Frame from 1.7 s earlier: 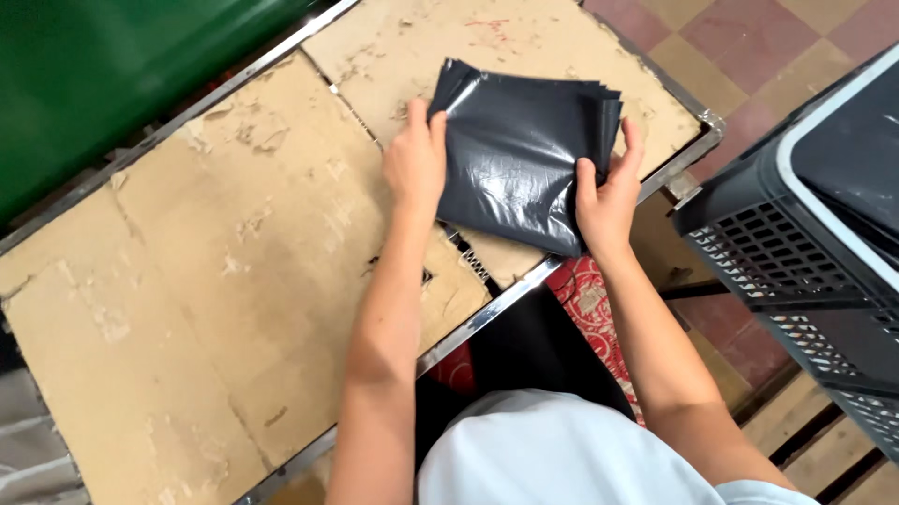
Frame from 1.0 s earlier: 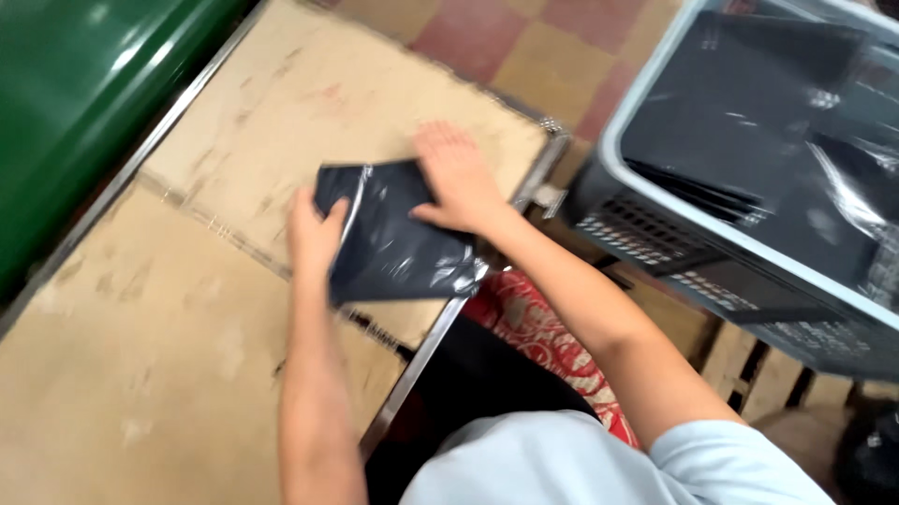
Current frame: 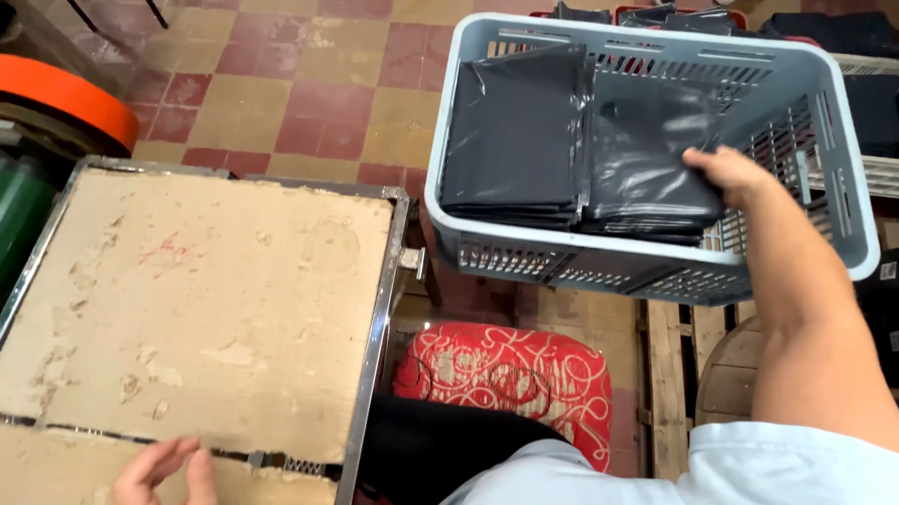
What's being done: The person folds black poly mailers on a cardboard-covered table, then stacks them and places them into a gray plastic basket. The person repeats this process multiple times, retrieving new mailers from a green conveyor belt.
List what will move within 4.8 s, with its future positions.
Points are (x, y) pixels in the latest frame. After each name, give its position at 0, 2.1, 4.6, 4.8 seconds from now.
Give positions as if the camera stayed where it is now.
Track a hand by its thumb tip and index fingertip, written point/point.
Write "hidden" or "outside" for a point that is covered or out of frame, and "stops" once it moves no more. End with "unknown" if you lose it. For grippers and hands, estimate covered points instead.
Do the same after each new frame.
left hand: (202, 448)/(168, 442) outside outside outside
right hand: (681, 155)/(689, 158) outside outside outside

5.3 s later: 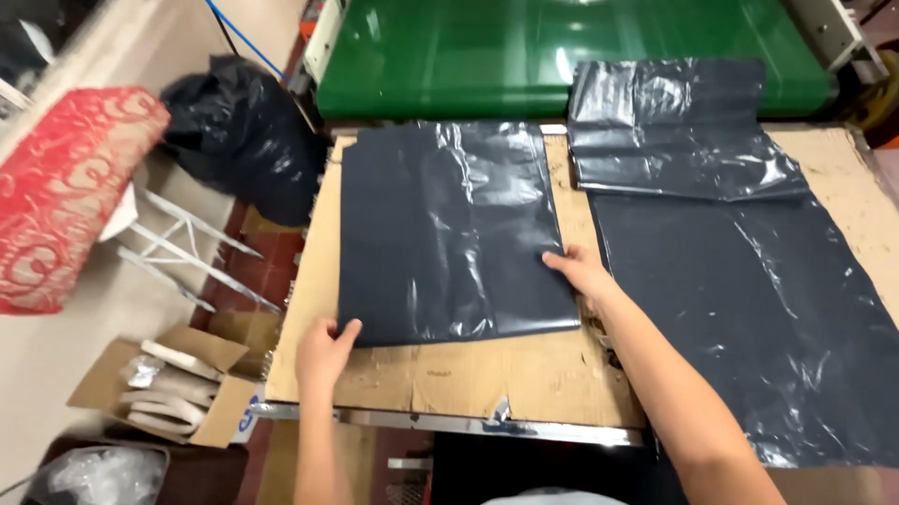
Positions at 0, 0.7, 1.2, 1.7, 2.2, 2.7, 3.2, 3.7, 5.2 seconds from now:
bunch of black poly mailers: (452, 233) (461, 302) (470, 309) (469, 321) (460, 315) (461, 352) (500, 375) (415, 350) (402, 351)
bunch of black poly mailers: (723, 260) (723, 260) (723, 260) (723, 260) (723, 260) (723, 260) (723, 260) (723, 260) (704, 411)
left hand: (359, 320)/(340, 329) (368, 366)/(338, 368) (492, 308)/(481, 276) (377, 290)/(388, 271) (415, 283)/(378, 252) (400, 415)/(385, 351) (457, 393)/(460, 407) (372, 338)/(355, 315) outside/(602, 454)
right hand: (534, 261)/(544, 258) (581, 341)/(601, 339) (508, 206)/(521, 155) (567, 276)/(547, 259) (493, 348)/(502, 300) (509, 311)/(538, 266) (503, 462)/(499, 455) (741, 399)/(739, 382) outside

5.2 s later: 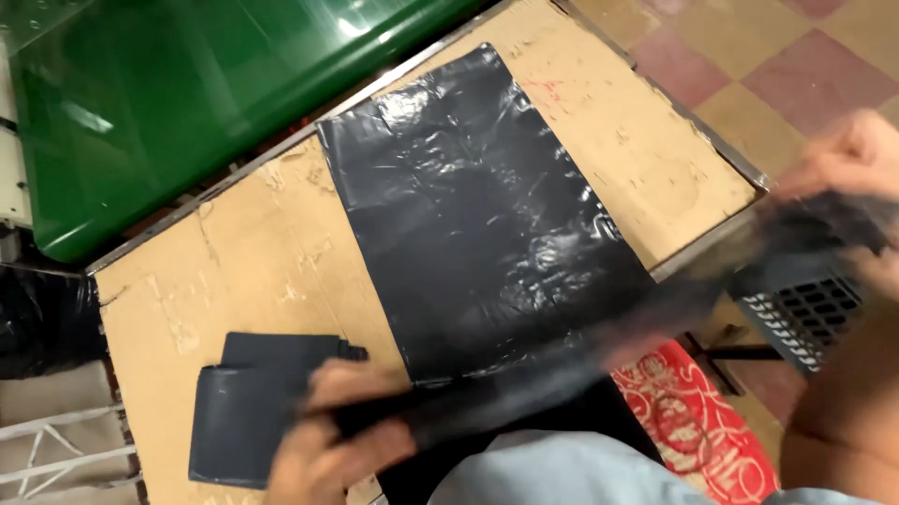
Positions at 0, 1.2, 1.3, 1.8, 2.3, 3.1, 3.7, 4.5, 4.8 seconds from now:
bunch of black poly mailers: (260, 410) (260, 410) (260, 410) (260, 410) (260, 410) (260, 410) (260, 410) (284, 388) (275, 384)
bunch of black poly mailers: (506, 281) (444, 230) (449, 225) (460, 228) (462, 230) (476, 227) (558, 219) (526, 216) (526, 216)
left hand: (403, 441)/(399, 390) (433, 268)/(411, 247) (413, 217)/(411, 199) (313, 217)/(358, 214) (398, 218)/(371, 199) (444, 345)/(436, 338) (482, 218)/(468, 230) (214, 397)/(190, 395) (226, 353)/(218, 354)
right hand: (830, 241)/(760, 202) (472, 92)/(471, 86) (468, 87)/(461, 77) (545, 214)/(554, 214) (483, 234)/(487, 203) (480, 319)/(456, 268) (624, 245)/(602, 257) (372, 364)/(357, 321) (332, 374)/(321, 328)

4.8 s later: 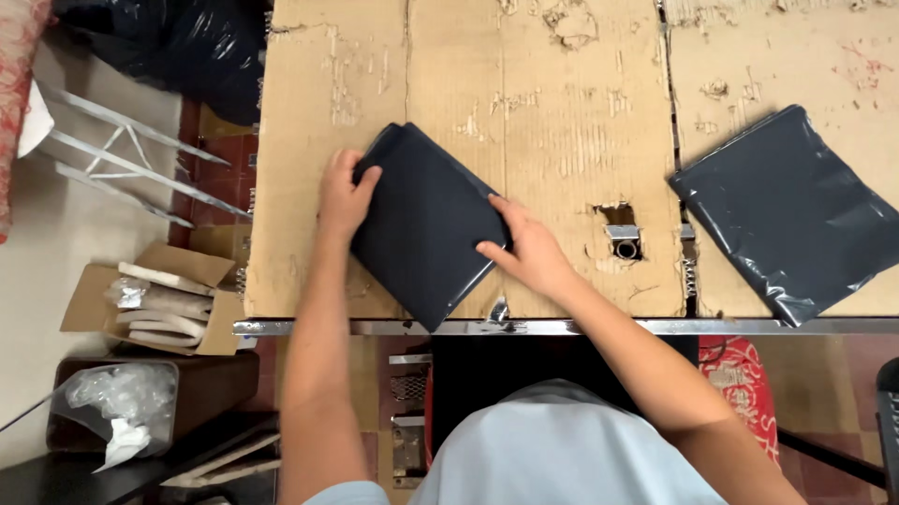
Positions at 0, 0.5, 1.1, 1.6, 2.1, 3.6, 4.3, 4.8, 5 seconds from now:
bunch of black poly mailers: (426, 224) (470, 222) (812, 202) (849, 201) (804, 217) outside outside outside hidden
left hand: (376, 165)/(365, 161) (421, 165)/(399, 160) (736, 123)/(710, 103) (762, 181)/(780, 142) (737, 170)/(717, 133) (836, 330)/(868, 312) (761, 295)/(776, 267) (666, 299)/(664, 278) (635, 294)/(638, 278)
right hand: (479, 248)/(489, 197) (517, 251)/(578, 195) (867, 233)/outside (743, 252)/(807, 211) (709, 271)/(761, 226) outside outside outside unknown

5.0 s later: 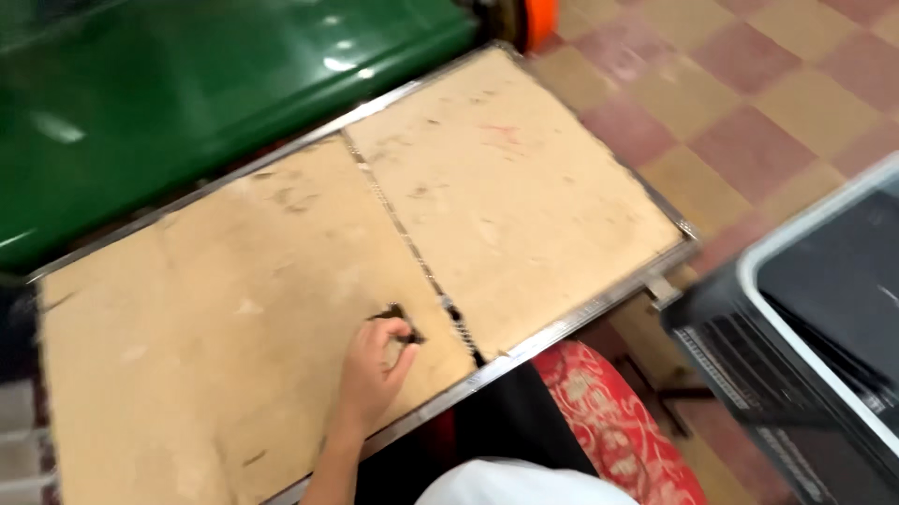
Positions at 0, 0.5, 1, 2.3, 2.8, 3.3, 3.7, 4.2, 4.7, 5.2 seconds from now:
bunch of black poly mailers: hidden hidden outside outside (125, 123) (65, 218) (120, 243) (172, 266) (156, 285) (164, 285)
bunch of black poly mailers: hidden hidden outside outside (270, 27) (376, 145) (445, 176) stops
left hand: (408, 347)/(405, 333) (324, 334)/(307, 313) (298, 300)/(280, 292) (183, 195)/(211, 202) (149, 212)/(182, 209) (140, 352)/(143, 348) unknown

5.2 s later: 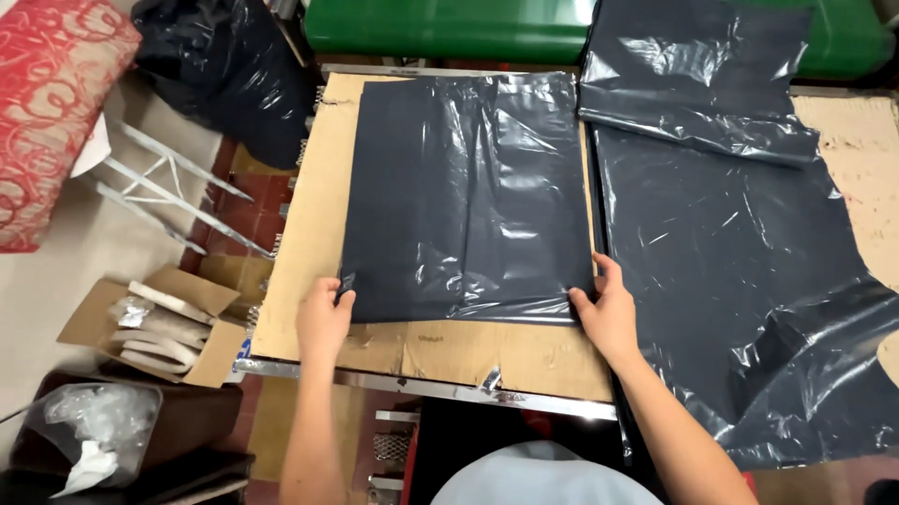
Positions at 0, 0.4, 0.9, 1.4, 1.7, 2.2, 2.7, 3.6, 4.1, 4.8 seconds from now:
bunch of black poly mailers: (466, 201) (459, 213) (459, 226) (475, 224) (454, 243) (449, 265) (460, 265) (494, 294) (469, 307) (469, 307)
bunch of black poly mailers: (730, 238) (730, 238) (730, 238) (730, 238) (730, 238) (730, 238) (730, 238) (730, 238) (673, 278) (681, 338)
left hand: (348, 289)/(334, 282) (353, 306)/(329, 296) (469, 267)/(451, 224) (420, 182)/(442, 178) (337, 173)/(380, 188) (445, 216)/(429, 182) (395, 334)/(374, 273) (398, 268)/(385, 275) (560, 441)/(618, 395) (644, 501)/(651, 496)
right hand: (574, 293)/(596, 258) (567, 306)/(578, 264) (547, 203)/(554, 168) (532, 131)/(540, 121) (563, 257)/(554, 256) (462, 244)/(476, 204) (516, 237)/(546, 197) (533, 339)/(530, 346) (838, 305)/(886, 296) outside

